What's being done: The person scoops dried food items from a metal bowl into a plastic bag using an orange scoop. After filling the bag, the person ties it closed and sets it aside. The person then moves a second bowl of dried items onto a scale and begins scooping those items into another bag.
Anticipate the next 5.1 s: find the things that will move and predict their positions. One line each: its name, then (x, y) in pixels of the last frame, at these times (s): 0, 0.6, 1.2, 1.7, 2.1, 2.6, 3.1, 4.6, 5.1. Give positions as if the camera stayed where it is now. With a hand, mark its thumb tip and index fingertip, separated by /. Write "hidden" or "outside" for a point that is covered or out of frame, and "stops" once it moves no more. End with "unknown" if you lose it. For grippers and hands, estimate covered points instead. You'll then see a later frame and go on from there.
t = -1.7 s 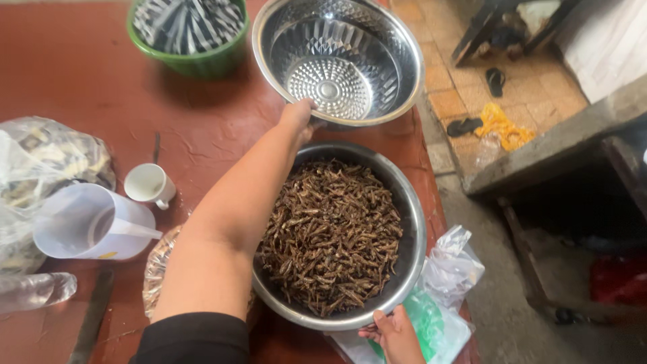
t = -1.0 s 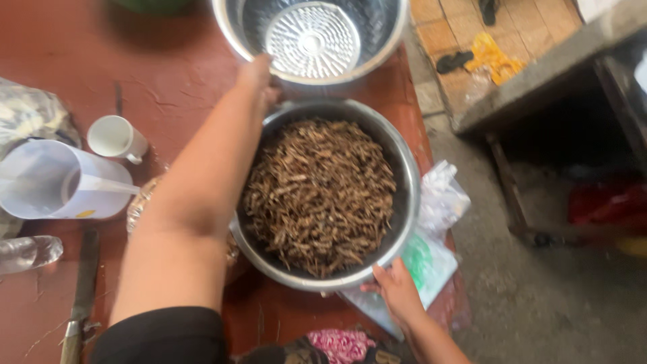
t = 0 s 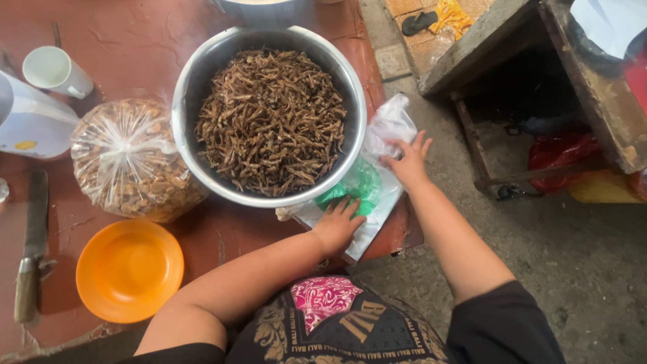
thin clear plastic bag: (390, 129) (441, 114) (217, 283) (131, 316) outside (9, 278) outside outside outside
left hand: (348, 238)/(364, 218) (369, 217)/(357, 186) (243, 243)/(236, 239) (17, 264)/(18, 263) (104, 262)/(113, 258) (8, 248)/(36, 242) (61, 232)/(62, 228) outside outside
right hand: (386, 157)/(392, 141) (459, 124)/(439, 109) (342, 222)/(308, 189) (248, 241)/(249, 231) (151, 266)/(153, 250) (215, 167)/(206, 170) (105, 240)/(107, 204) (185, 263)/(186, 261) (183, 221)/(189, 222)

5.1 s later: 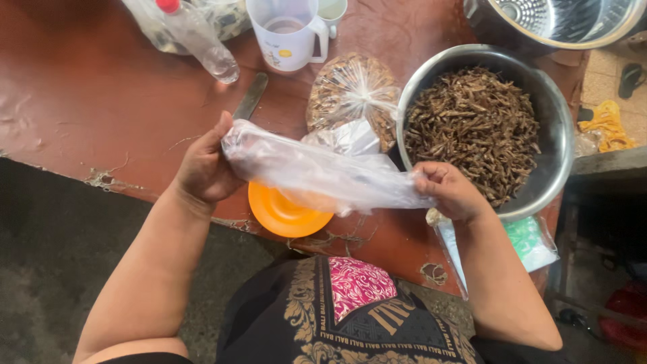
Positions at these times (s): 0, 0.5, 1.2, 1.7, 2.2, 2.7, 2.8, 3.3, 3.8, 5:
thin clear plastic bag: (323, 170) hidden (258, 131) (237, 148) (221, 150) (182, 140) (186, 144) (319, 207) (416, 224) (461, 216)
orange plastic dish: (291, 200) (291, 200) (291, 200) (301, 194) (300, 194) (302, 193) (300, 198) (561, 109) (488, 91) (509, 151)
left hand: (228, 121)/(264, 132) (259, 172)/(261, 160) (234, 150)/(239, 104) (213, 166)/(209, 111) (222, 163)/(212, 100) (159, 176)/(101, 108) (158, 176)/(98, 108) (236, 215)/(226, 149) (356, 189)/(361, 171) (396, 174)/(393, 177)
right hand: (415, 179)/(408, 182) (462, 122)/(404, 92) (338, 205)/(328, 183) (328, 173)/(336, 160) (300, 189)/(280, 157) (332, 198)/(347, 183) (330, 201)/(340, 191) (585, 145)/(602, 125) (519, 104)/(500, 85) (542, 185)/(527, 149)

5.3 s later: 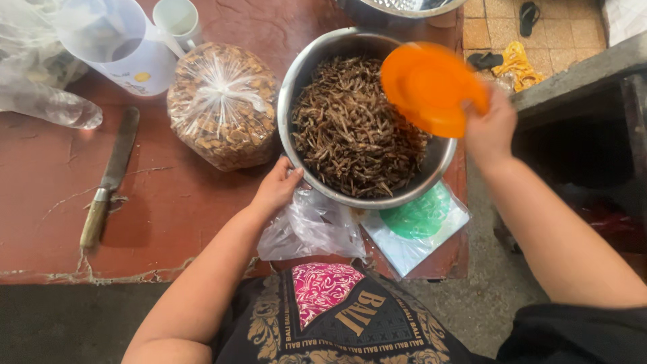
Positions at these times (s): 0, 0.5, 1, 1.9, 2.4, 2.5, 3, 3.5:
metal bowl of dried food: (366, 118) (368, 114) (366, 117) (364, 122) (363, 125) (361, 125) (352, 127) (352, 121)
thin clear plastic bag: (311, 227) (311, 227) (311, 227) (311, 227) (311, 227) (311, 227) (311, 227) (224, 255)
orange plastic dish: (434, 89) (433, 87) (421, 94) (407, 105) (392, 105) (393, 105) (387, 114) (398, 108)
left hand: (302, 169)/(304, 167) (305, 166)/(307, 163) (304, 164)/(306, 163) (303, 168)/(306, 165) (303, 169)/(307, 165) (302, 168)/(302, 167) (282, 183)/(276, 180) (221, 232)/(236, 185)
right hand: (467, 100)/(472, 84) (464, 92)/(470, 75) (452, 100)/(453, 86) (424, 113)/(421, 104) (416, 118)/(414, 111) (413, 117)/(409, 110) (419, 114)/(414, 107) (432, 117)/(426, 107)

